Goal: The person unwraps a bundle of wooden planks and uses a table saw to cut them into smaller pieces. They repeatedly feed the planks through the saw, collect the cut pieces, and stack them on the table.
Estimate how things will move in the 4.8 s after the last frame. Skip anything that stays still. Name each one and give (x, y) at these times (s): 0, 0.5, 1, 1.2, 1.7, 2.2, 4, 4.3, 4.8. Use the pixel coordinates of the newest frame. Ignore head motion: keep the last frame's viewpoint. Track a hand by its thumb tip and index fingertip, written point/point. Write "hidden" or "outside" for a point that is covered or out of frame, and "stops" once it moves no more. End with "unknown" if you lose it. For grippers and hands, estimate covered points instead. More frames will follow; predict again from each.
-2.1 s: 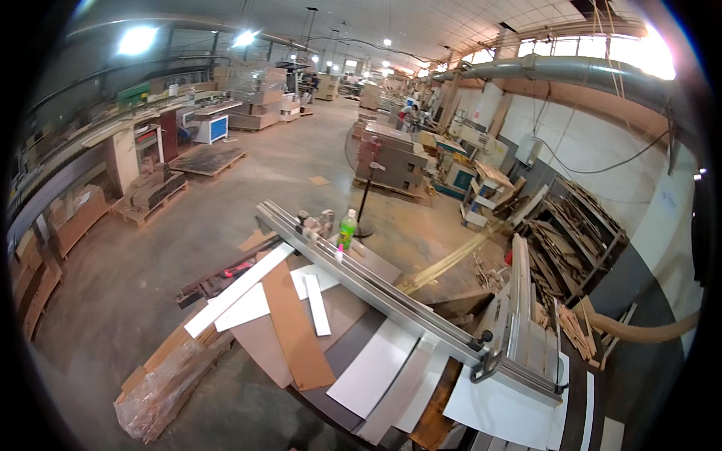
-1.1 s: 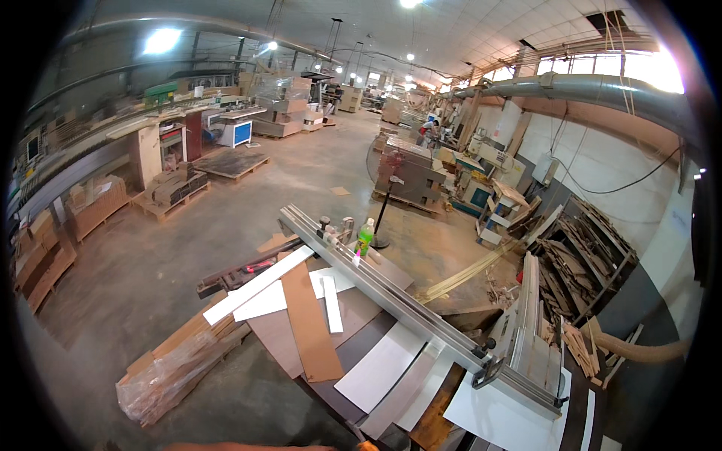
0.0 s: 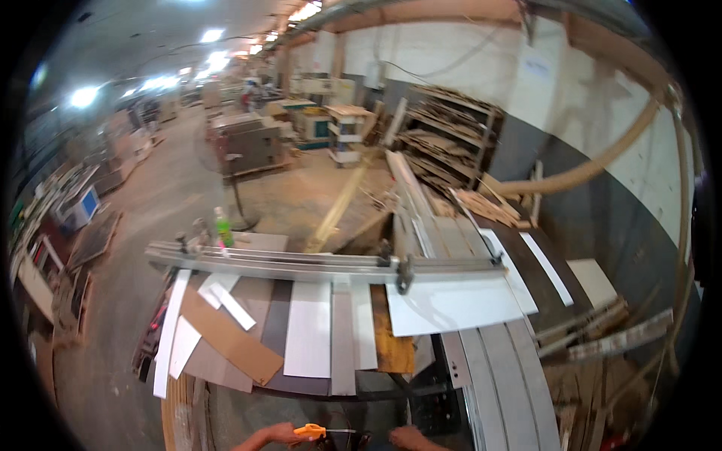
orange air blow gun: (311, 431) (434, 361) (533, 312) (526, 303) (497, 301) (396, 314) hidden hidden hidden
left hand: (312, 439)/(293, 445) (406, 406)/(405, 379) (409, 395)/(404, 393) (409, 397)/(403, 397) (417, 382)/(407, 392) (396, 382)/(401, 391) unknown
right hand: (388, 439)/(394, 444) (420, 367)/(416, 365) (533, 314)/(527, 320) (528, 308)/(521, 316) (509, 302)/(499, 304) (397, 322)/(386, 320) outside outside outside

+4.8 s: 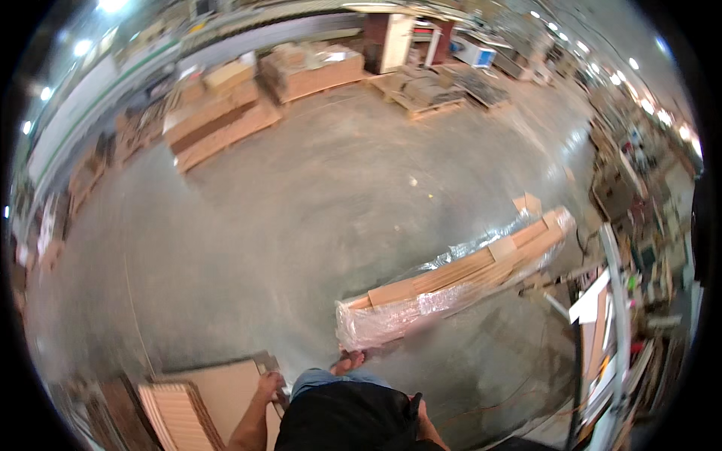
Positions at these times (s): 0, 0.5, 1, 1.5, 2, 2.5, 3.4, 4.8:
clear plastic wrap of the plank bundle: (434, 307) (434, 307) (434, 307) (434, 307) (401, 324) (404, 321) (406, 321) (419, 315)
left hand: (277, 369)/(280, 374) (297, 295)/(293, 301) (357, 239)/(354, 243) (310, 279)/(310, 274) (347, 311)/(351, 310) (355, 313)/(355, 312) (357, 316)/(359, 317) (360, 315)/(353, 312)
right hand: (409, 396)/(408, 401) (364, 397)/(360, 401) (291, 392)/(285, 395) (358, 324)/(363, 329) (357, 314)/(367, 328) (354, 321)/(355, 326) (361, 324)/(361, 330) (354, 330)/(366, 338)

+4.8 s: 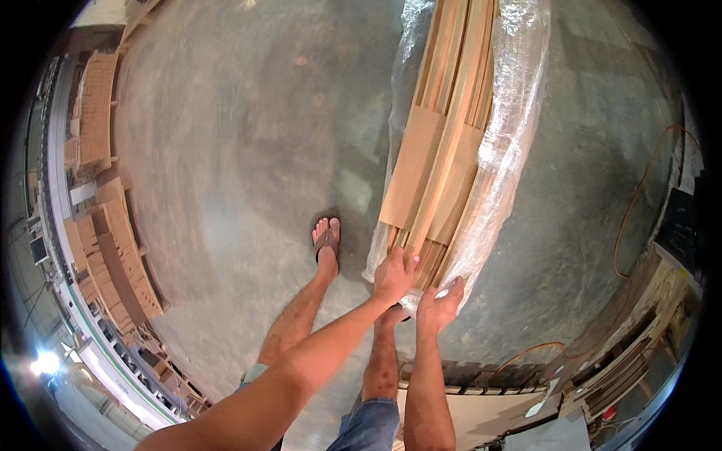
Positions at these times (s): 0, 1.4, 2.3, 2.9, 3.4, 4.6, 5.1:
long thin wooden strip: (452, 130) (443, 81) (552, 141) (574, 357) hidden hidden hidden
clear plastic wrap of the plank bundle: (502, 152) (501, 148) (499, 100) stops
left hand: (417, 258)/(403, 260) (373, 280)/(361, 280) (440, 358)/(430, 348) (480, 408)/(462, 417) unknown
right hand: (433, 289)/(461, 277) (403, 296)/(423, 287) outside outside outside unknown

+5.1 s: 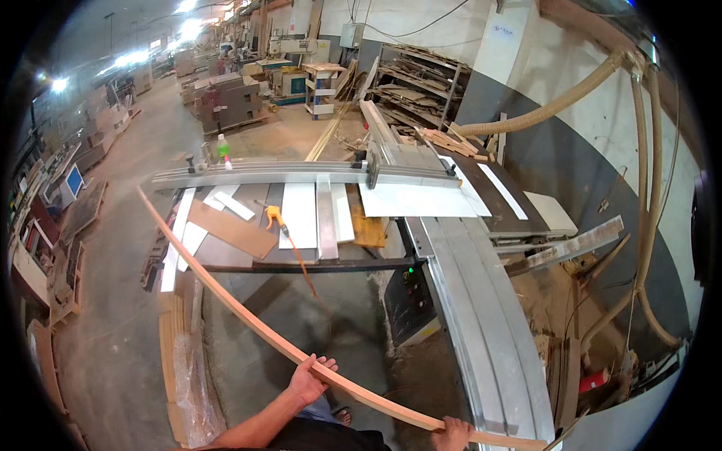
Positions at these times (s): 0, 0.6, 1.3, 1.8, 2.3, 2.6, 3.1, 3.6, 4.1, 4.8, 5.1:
long thin wooden strip: (288, 351) (334, 265) (362, 208) (372, 209) (369, 207) (379, 210) (367, 212) (366, 207) (360, 196) (361, 190) (357, 190)
metal flip stop: (372, 167) (372, 167) (372, 167) (375, 169) (368, 149) stops
left hand: (313, 355)/(325, 359) (331, 260)/(344, 267) (364, 189)/(354, 189) (377, 174)/(366, 168) (374, 151)/(365, 143) (379, 218)/(374, 201) (358, 221)/(344, 219) (351, 215)/(344, 205) (336, 204)/(331, 178) (339, 197)/(334, 178) (342, 197)/(334, 178)
right hand: (438, 429)/(444, 418) (433, 294)/(439, 283) (398, 221)/(404, 221) (407, 219)/(411, 212) (409, 216)/(416, 210) (408, 217)/(415, 210) (407, 217)/(415, 208) (411, 213)/(418, 207) (404, 206)/(411, 199) (407, 201)/(413, 196) (408, 201)/(416, 193)

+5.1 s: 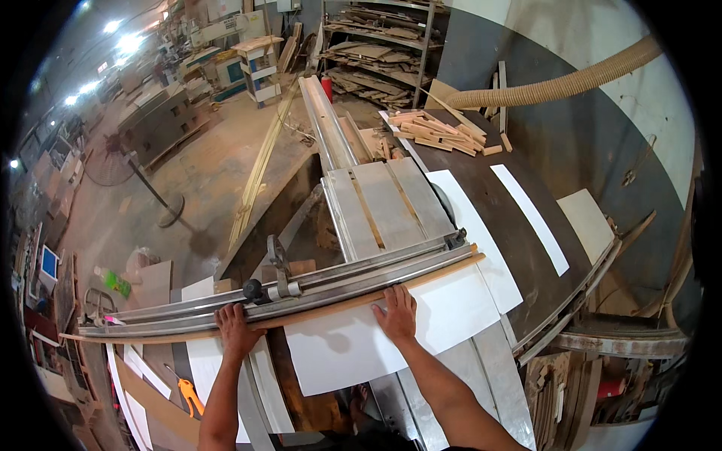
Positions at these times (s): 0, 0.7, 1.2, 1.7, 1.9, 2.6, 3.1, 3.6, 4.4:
long thin wooden strip: (280, 321) (284, 323) (262, 327) (237, 334) (235, 334) (271, 328) (287, 325) (287, 330) (283, 330)
left hand: (263, 332)/(240, 306) (269, 322)/(246, 305) (274, 316)/(250, 309) (279, 313)/(254, 306) (278, 313)/(253, 305) (274, 323)/(252, 305) (263, 342)/(259, 326) (263, 338)/(260, 330) (261, 341)/(248, 332)
right hand: (374, 308)/(388, 290) (377, 306)/(390, 290) (380, 306)/(390, 290) (390, 302)/(402, 285) (389, 301)/(400, 284) (430, 278)/(444, 276) (422, 285)/(439, 281) (422, 288)/(438, 284) (415, 286)/(442, 281)

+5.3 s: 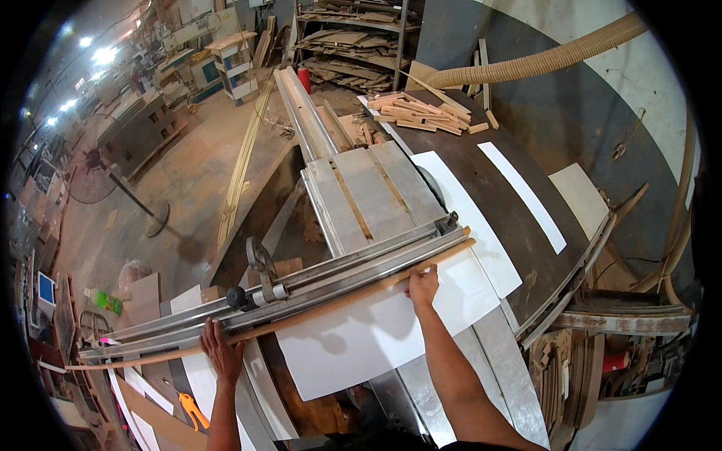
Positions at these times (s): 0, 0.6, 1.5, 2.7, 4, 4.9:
long thin wooden strip: (271, 328) (275, 326) (278, 323) (285, 320) stops
left hand: (240, 342)/(217, 321) (329, 318)/(312, 285) (340, 308)/(324, 278) (332, 305)/(317, 278) stops
right hand: (413, 269)/(433, 265) (413, 269)/(433, 265) (428, 261)/(446, 257) (419, 259)/(434, 255) (416, 255)/(431, 251) (414, 253)/(428, 248)

